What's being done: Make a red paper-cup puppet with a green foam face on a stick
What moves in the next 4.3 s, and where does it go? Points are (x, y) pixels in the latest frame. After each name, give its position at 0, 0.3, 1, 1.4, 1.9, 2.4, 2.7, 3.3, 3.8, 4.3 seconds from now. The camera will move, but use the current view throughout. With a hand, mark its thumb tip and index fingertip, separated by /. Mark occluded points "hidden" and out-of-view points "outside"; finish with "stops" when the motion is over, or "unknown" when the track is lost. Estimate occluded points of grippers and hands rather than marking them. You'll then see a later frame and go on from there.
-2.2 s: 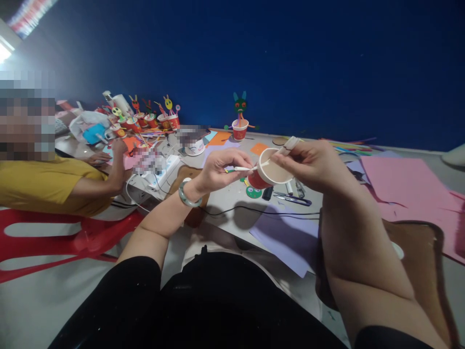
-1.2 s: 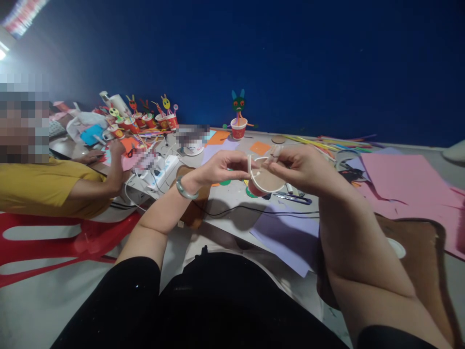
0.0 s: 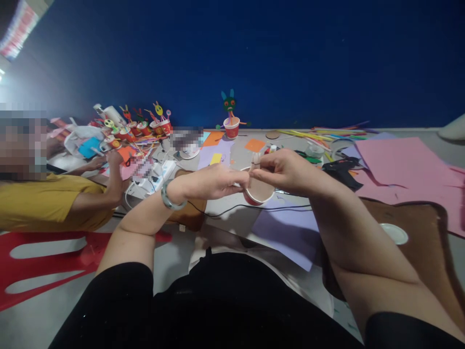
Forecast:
red paper cup: (259, 188) (258, 190) (254, 183) (254, 177) (253, 176) (251, 180) (245, 173) (247, 168) stops
pair of white bendy straws: (256, 162) (254, 164) (258, 156) (263, 149) (260, 150) (255, 157) (251, 156) stops
left hand: (240, 188)/(245, 194) (244, 189)/(244, 190) (242, 183)/(241, 174) (239, 183)/(245, 168) (236, 153)/(238, 147) (263, 157)/(254, 156) (253, 158)/(247, 154) (256, 154)/(248, 153) (254, 158)/(246, 156) (254, 156)/(244, 153)
right hand: (243, 173)/(269, 177) (244, 176)/(267, 181) (240, 169)/(267, 176) (243, 164)/(270, 171) (243, 163)/(268, 171) (240, 164)/(251, 173) (239, 161)/(251, 168) (248, 161)/(250, 164) (251, 159)/(253, 158) (266, 167)/(265, 167)

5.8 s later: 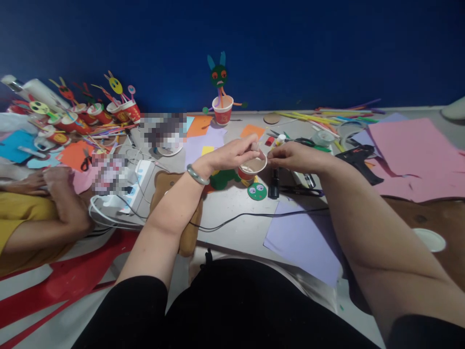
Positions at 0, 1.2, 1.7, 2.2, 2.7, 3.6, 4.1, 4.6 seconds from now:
left hand: (265, 156)/(251, 154) (263, 156)/(258, 157) (263, 149)/(247, 151) (258, 153)/(251, 154) stops
right hand: (257, 165)/(271, 167) (258, 162)/(267, 159) (259, 158)/(264, 156) (262, 161)/(271, 161) (259, 158)/(269, 160) (268, 161)/(267, 163) (266, 162)/(263, 164) (273, 159)/(267, 162)

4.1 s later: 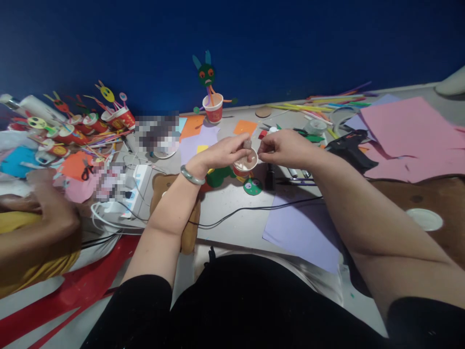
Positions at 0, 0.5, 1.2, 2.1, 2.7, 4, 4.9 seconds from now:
red paper cup: (244, 164) (245, 163) (241, 165) (244, 163) (241, 162) (242, 162) (247, 146)
pair of white bendy straws: (248, 146) (246, 146) (245, 146) (245, 148) (241, 146) (245, 143) (251, 125)
left hand: (249, 151)/(244, 152) (247, 150)/(244, 151) (249, 151)/(243, 151) (245, 161)/(241, 153) (245, 157)/(246, 149) (249, 149)/(243, 149) (252, 144)/(241, 121)
right hand: (260, 156)/(257, 159) (266, 153)/(261, 156) (263, 154)/(256, 159) (262, 156)/(255, 151) (261, 154)/(254, 143) (252, 159)/(250, 163) (254, 146)/(255, 148)

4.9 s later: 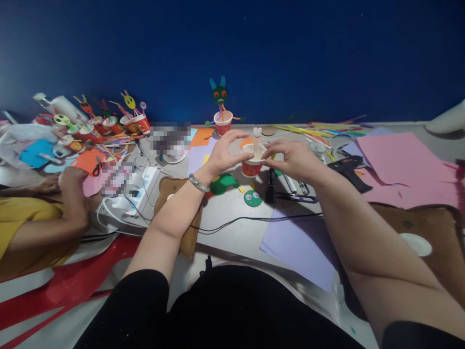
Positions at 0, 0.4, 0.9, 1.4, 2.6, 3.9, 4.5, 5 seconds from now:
red paper cup: (252, 160) (246, 169) stops
pair of white bendy straws: (257, 142) (249, 150) stops
left hand: (257, 158)/(249, 137) (260, 156)/(251, 159) (252, 160)/(243, 161) (251, 159)/(239, 162) (251, 160)/(239, 163) (250, 158)/(237, 163) (249, 162)/(234, 164) (255, 160)/(241, 161)
right hand: (258, 160)/(259, 162) (257, 168)/(253, 171) (260, 165)/(259, 155) (258, 162)/(262, 162) (261, 162)/(258, 164) (253, 172)/(244, 164) (251, 172)/(242, 161) (250, 172)/(245, 168)

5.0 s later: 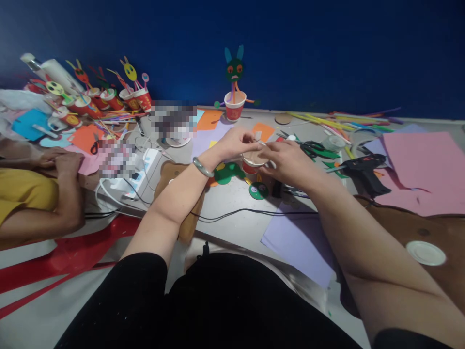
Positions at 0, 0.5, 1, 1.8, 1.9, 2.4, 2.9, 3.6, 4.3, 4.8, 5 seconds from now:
pair of white bendy straws: (257, 139) (257, 140) (255, 139) (264, 145) (263, 144) (263, 145) (266, 146) (265, 147) (262, 145) (257, 146) (255, 147)
left hand: (266, 150)/(250, 150) (269, 145)/(256, 140) (262, 133)/(249, 136) (269, 143)/(259, 144) (271, 145)/(259, 145) (274, 147)/(258, 146) (279, 142)/(260, 145) (272, 142)/(259, 147) (267, 149)/(258, 141) (260, 155)/(254, 142) (255, 156)/(253, 146)
right hand: (259, 163)/(253, 158) (258, 164)/(254, 161) (259, 165)/(253, 159) (265, 145)/(260, 140) (264, 143)/(260, 140) (262, 142)/(264, 144) (266, 141)/(260, 139) (262, 143)/(262, 148) (270, 146)/(264, 146) (270, 156)/(265, 154) (273, 159)/(266, 157)

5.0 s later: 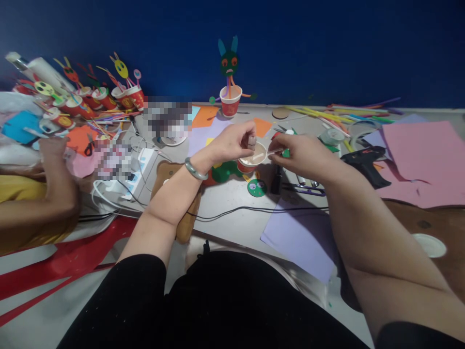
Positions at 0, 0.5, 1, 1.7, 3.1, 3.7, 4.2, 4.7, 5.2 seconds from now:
red paper cup: (251, 159) (252, 159) (253, 160) (256, 163) (255, 167) (254, 166) (254, 168) (251, 162) (246, 159)
pair of white bendy straws: (252, 143) (253, 144) (255, 143) (257, 149) (255, 155) (255, 151) (255, 155) (253, 149) (248, 145)
left hand: (252, 152)/(249, 142) (253, 150)/(252, 140) (254, 156)/(250, 150) (253, 156)/(252, 157) (246, 158)/(248, 162) (247, 156)/(249, 158) (246, 158)/(252, 163) (244, 156)/(249, 158) (266, 141)/(247, 141)
right hand: (271, 155)/(264, 153) (274, 154)/(267, 157) (266, 162)/(260, 148) (250, 169)/(250, 151) (245, 172)/(247, 155) (246, 170)/(247, 154) (245, 171)/(247, 156) (248, 167)/(247, 149) (266, 158)/(268, 137)

